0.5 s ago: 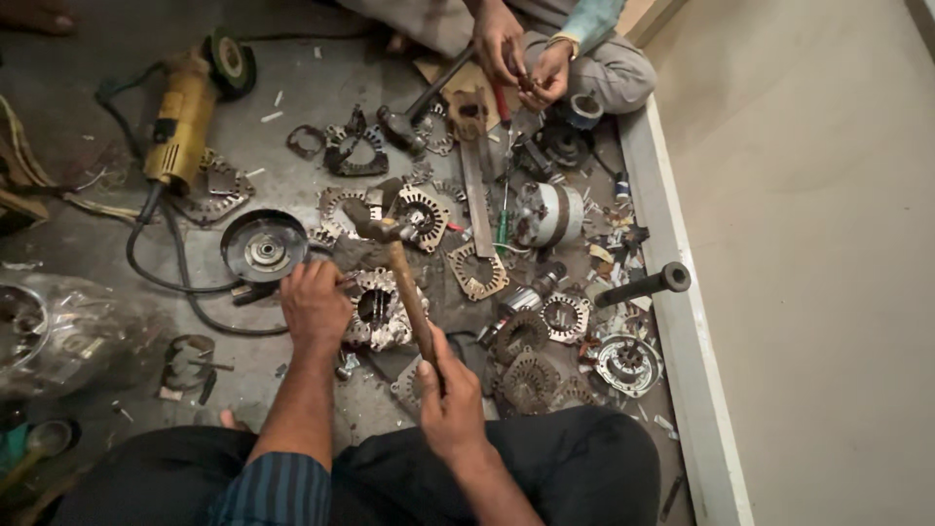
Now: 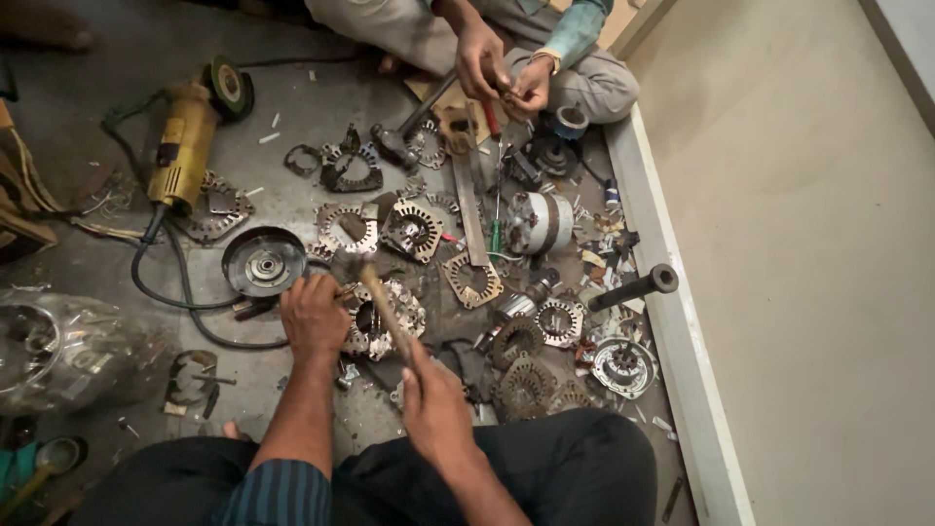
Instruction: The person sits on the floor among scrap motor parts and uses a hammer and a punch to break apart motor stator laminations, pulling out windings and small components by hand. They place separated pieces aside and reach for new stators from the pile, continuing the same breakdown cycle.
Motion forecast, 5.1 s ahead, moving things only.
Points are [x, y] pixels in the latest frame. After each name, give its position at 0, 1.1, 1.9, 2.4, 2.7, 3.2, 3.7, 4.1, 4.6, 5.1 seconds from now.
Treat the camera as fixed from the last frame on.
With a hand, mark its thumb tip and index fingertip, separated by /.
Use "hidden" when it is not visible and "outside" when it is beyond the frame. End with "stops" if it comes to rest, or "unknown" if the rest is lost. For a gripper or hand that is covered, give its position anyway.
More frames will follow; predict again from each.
wooden-handled hammer: [384, 311] [421, 309] [424, 323] [468, 353] [523, 389] [395, 305] [386, 320] [403, 302] [401, 301] [385, 312]
short metal punch: [345, 294] [346, 295] [329, 267] [350, 301] [347, 296] [335, 292] [340, 297] stops
left hand: [334, 298]/[335, 290] [336, 300]/[336, 292] [343, 288]/[336, 263] [360, 312]/[359, 290] [360, 304]/[358, 288] [335, 296]/[336, 287] [348, 300]/[338, 294] stops
right hand: [410, 375]/[415, 340] [443, 381]/[444, 348] [431, 377]/[435, 348] [451, 389]/[455, 368] [446, 356]/[448, 371] [407, 353]/[412, 357] [404, 358]/[406, 346] [411, 355]/[416, 320] stops

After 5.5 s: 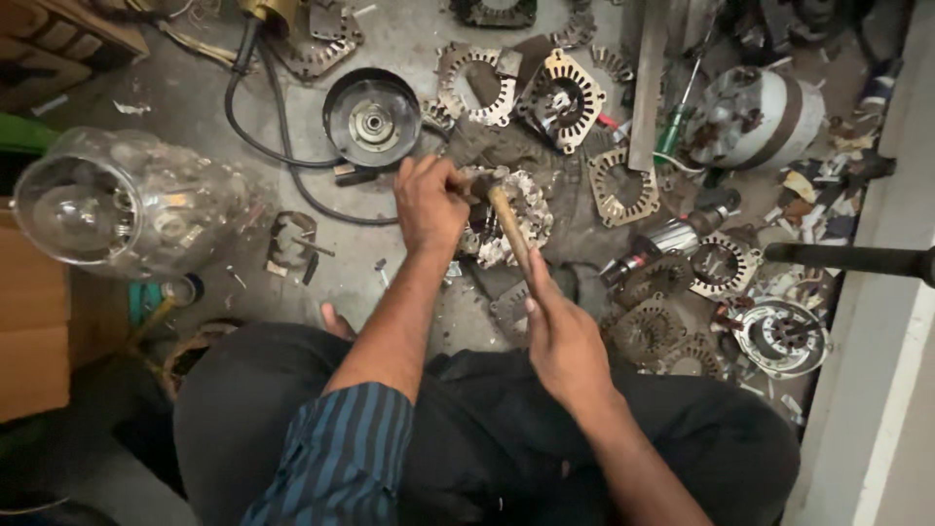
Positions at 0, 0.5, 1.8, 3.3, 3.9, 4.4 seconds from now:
wooden-handled hammer: [510, 231] [547, 206] [575, 217] [570, 250] [539, 252] [579, 217]
left hand: [455, 188]/[455, 185] [448, 191]/[452, 184] [491, 194]/[482, 166] [481, 203]/[464, 171] [467, 174]/[421, 182] [358, 167]/[348, 152]
right hand: [535, 301]/[547, 247] [544, 296]/[561, 240] [571, 282]/[592, 229] [573, 310]/[557, 296] [544, 311]/[539, 286] [549, 304]/[580, 258]

